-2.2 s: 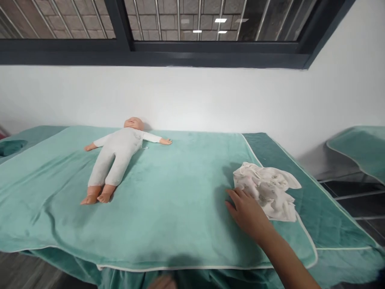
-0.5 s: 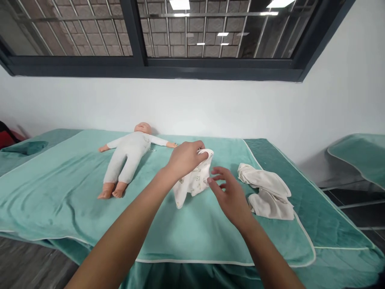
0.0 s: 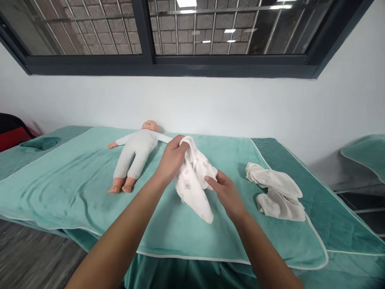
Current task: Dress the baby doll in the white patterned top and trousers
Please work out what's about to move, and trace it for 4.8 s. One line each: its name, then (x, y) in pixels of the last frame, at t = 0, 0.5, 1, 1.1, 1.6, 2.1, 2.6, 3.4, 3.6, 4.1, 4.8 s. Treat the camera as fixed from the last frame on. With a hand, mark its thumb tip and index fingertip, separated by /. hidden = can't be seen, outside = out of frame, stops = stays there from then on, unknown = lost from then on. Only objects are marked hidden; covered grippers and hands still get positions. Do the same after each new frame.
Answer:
white patterned baby trousers: (194, 177) (193, 176) (187, 163) (195, 168) (195, 169) (171, 198) (227, 174) (268, 181) (270, 190) stops
white patterned baby top: (277, 193) (277, 193) (277, 193) (277, 193) (277, 193) (277, 193) (277, 193) (272, 217) (270, 225) (227, 218) (192, 192)
left hand: (187, 143)/(187, 147) (204, 155)/(208, 147) (183, 126)/(171, 131) (186, 126)/(175, 131) (165, 127)/(162, 130) (186, 94)/(182, 106) (229, 170)/(226, 163) (259, 163)/(259, 163) unknown
right hand: (206, 174)/(207, 178) (203, 153)/(207, 151) (213, 129)/(226, 140) (216, 120)/(229, 133) (240, 115)/(250, 129) (196, 135)/(190, 132) (236, 141)/(238, 138) unknown

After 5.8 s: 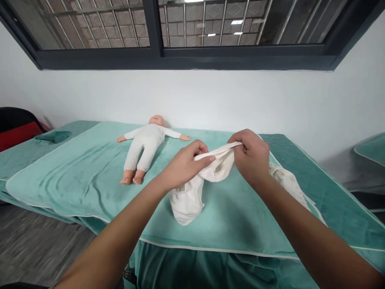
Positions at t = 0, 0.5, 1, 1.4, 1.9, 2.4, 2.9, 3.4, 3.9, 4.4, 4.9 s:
white patterned baby top: (197, 183) (250, 205) (235, 164) (221, 165) (214, 179) (208, 176) (211, 164) (209, 163) (209, 161) (210, 164) (211, 160)
left hand: (212, 156)/(209, 156) (243, 191)/(244, 191) (193, 134)/(194, 132) (165, 144)/(169, 137) (186, 155)/(184, 149) (199, 161)/(193, 153) (202, 153)/(197, 143) (199, 152)/(194, 146) (199, 152)/(194, 145) (200, 154)/(195, 148) (199, 154)/(196, 149)
right hand: (242, 147)/(230, 145) (263, 136)/(251, 129) (240, 137)/(239, 139) (260, 148)/(251, 146) (240, 160)/(237, 154) (211, 164)/(218, 157) (222, 159)/(225, 144) (214, 154)/(221, 147) (218, 152)/(220, 146) (214, 153)/(216, 148) (211, 173)/(209, 170)

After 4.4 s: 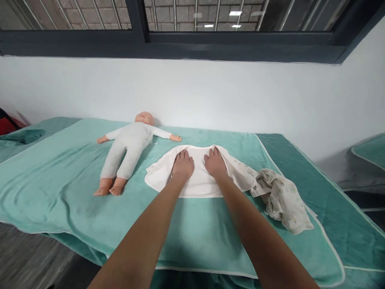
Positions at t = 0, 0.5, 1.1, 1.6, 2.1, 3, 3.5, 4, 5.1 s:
left hand: (191, 157)/(187, 150) (191, 157)/(187, 151) (191, 157)/(188, 150) (191, 156)/(189, 150) (191, 156)/(189, 151) (189, 155)/(188, 150) (190, 155)/(187, 145) (192, 156)/(186, 150) (172, 179)/(178, 172)
right hand: (207, 156)/(210, 149) (202, 181)/(200, 176) (192, 195)/(191, 198) (240, 172)/(237, 169) (247, 172)/(251, 175) (204, 161)/(204, 154) (202, 155)/(211, 147) (203, 157)/(202, 149) (208, 179)/(214, 167)

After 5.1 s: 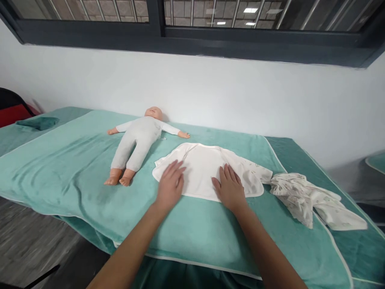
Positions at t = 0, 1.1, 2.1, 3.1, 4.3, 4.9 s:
baby doll: (143, 132) (143, 132) (143, 132) (143, 135) (211, 167) (213, 165)
white patterned baby top: (203, 171) (207, 173) (204, 172) (193, 180) stops
left hand: (180, 175)/(186, 169) (149, 156)/(149, 151) (155, 162)/(160, 159) unknown
right hand: (215, 177)/(221, 167) (174, 172)/(181, 160) (270, 172)/(271, 169) (155, 115)/(160, 119) (216, 139)/(218, 135) (224, 145)/(222, 136)

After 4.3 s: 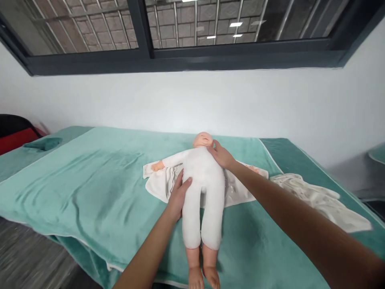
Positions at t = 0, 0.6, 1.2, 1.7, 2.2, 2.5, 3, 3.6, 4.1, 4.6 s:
baby doll: (203, 174) (203, 172) (205, 176) (208, 179) (207, 180) (206, 180) (206, 179) (207, 175) (201, 171) (193, 176)
white patterned baby top: (232, 186) (232, 186) (178, 188) (180, 185) (179, 184) (179, 184) (180, 185) (179, 182) (176, 186) (221, 190)
left hand: (192, 177)/(187, 168) (186, 174)/(188, 169) (176, 169)/(182, 168) (163, 162)/(165, 164) (161, 162)/(161, 164) (163, 162)/(163, 165) (172, 162)/(174, 164) (168, 159)/(167, 160) (178, 154)/(181, 154) (190, 148)/(193, 153)
right hand: (208, 146)/(212, 142) (213, 152)/(211, 144) (173, 160)/(177, 159) (178, 157)/(184, 157) (181, 158)/(185, 158) (180, 159)/(185, 158) (176, 161)/(181, 160) (229, 152)/(227, 156) (217, 159)/(218, 155) (210, 165)/(211, 167)

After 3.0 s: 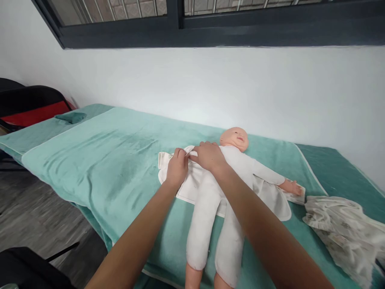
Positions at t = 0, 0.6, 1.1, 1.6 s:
baby doll: (224, 183) (226, 179) (219, 171) (209, 176)
white patterned baby top: (191, 183) (191, 179) (187, 184) (243, 201)
left hand: (186, 155)/(188, 157) (182, 151)/(180, 151) (194, 147)/(197, 148) (210, 144)/(212, 149)
right hand: (190, 155)/(196, 154) (258, 155)/(254, 159) (241, 161)/(241, 157) (231, 167)/(232, 170)

